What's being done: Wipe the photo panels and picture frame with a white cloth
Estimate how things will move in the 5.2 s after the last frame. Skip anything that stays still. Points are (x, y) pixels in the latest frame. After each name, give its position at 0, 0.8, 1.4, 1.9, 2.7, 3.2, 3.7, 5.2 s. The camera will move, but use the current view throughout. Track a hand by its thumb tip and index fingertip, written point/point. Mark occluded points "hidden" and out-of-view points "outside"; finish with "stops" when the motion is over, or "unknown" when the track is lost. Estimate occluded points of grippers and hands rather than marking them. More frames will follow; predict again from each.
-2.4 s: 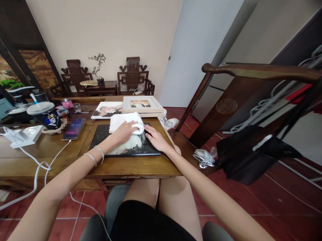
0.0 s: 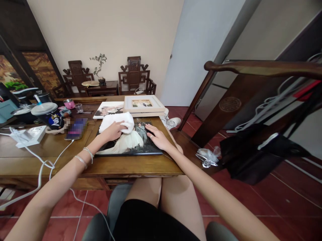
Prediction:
white cloth: (117, 123) (113, 130) (111, 124) (113, 130) (119, 122) (116, 143) (115, 133) (102, 124)
left hand: (119, 131)/(128, 132) (114, 139)/(126, 140) (113, 134)/(122, 134) (114, 143)/(126, 142) (121, 131)/(131, 130) (114, 160)/(128, 160) (115, 144)/(126, 146) (104, 132)/(112, 132)

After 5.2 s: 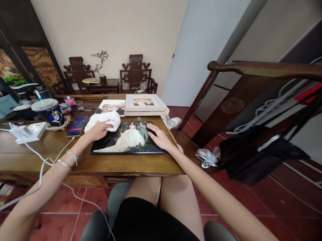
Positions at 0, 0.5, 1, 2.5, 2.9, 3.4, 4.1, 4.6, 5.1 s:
white cloth: (103, 121) (94, 150) (104, 121) (120, 130) (122, 145) (125, 120) (127, 147) (129, 121) (123, 147)
left hand: (105, 130)/(113, 130) (88, 165)/(101, 170) (103, 128)/(109, 129) (120, 143)/(134, 144) (121, 161)/(136, 163) (126, 129)/(137, 128) (124, 162)/(139, 167) (131, 130)/(142, 129) (120, 166)/(136, 166)

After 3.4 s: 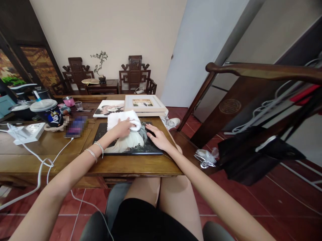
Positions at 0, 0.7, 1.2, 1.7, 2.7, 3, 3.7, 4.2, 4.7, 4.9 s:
white cloth: (124, 120) (126, 148) (128, 122) (122, 148) (138, 151) (125, 147) (137, 119) (119, 132) (127, 127) (127, 121)
left hand: (125, 130)/(136, 129) (123, 163)/(138, 168) (130, 131)/(141, 130) (119, 167)/(135, 167) (135, 170)/(148, 178) (121, 160)/(135, 169) (140, 124)/(145, 127) (123, 143)/(131, 146) (131, 135)/(138, 137) (132, 128)/(138, 130)
right hand: (147, 133)/(143, 126) (147, 133)/(143, 126) (147, 133)/(143, 126) (147, 133)/(142, 126) (153, 124)/(147, 122) (145, 134)/(141, 128) stops

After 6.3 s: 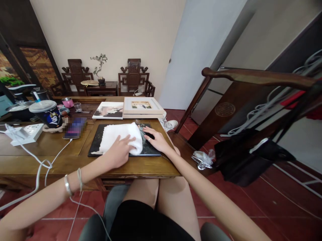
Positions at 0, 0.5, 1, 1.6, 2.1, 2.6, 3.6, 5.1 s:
white cloth: (121, 137) (120, 135) (117, 128) (119, 139) (113, 125) (112, 148) (100, 145) (101, 137)
left hand: (125, 152)/(135, 151) (124, 147)/(132, 149) (122, 139)/(129, 138) (122, 153)/(132, 155) (117, 134)/(123, 136) (113, 165)/(125, 166) (100, 160)/(112, 162) (101, 149)/(112, 151)

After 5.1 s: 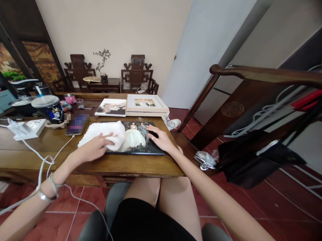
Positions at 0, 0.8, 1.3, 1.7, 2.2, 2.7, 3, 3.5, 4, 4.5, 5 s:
white cloth: (103, 135) (117, 144) (126, 121) (128, 131) (129, 127) (128, 122) (127, 143) (132, 125) (142, 147) (127, 139) (144, 118)
left hand: (104, 146)/(114, 149) (116, 161)/(129, 163) (129, 128)/(138, 129) (130, 145)/(139, 147) (133, 138)/(139, 140) (133, 131)/(139, 132) (131, 159)/(139, 161) (135, 138)/(142, 140) (146, 165)/(154, 166) (129, 151)/(137, 159) (150, 124)/(154, 125)
right hand: (148, 134)/(144, 128) (148, 134)/(143, 129) (148, 134)/(144, 128) (148, 134)/(143, 129) (148, 134)/(143, 128) (148, 134)/(143, 129) (148, 134)/(143, 128) (154, 125)/(150, 121) (156, 125)/(149, 122) (148, 134)/(143, 130) (148, 133)/(144, 130)

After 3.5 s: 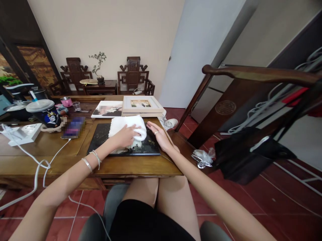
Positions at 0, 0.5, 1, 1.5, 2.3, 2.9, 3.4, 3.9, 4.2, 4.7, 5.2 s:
white cloth: (128, 127) (138, 148) (122, 141) (140, 120) (131, 120) (125, 120) (121, 144) (124, 130) (125, 119) (124, 153) (122, 125)
left hand: (130, 139)/(138, 141) (141, 166)/(150, 167) (124, 153)/(133, 161) (145, 125)/(149, 126) unknown
right hand: (149, 126)/(146, 122) (151, 126)/(144, 123) (144, 135)/(139, 131) stops

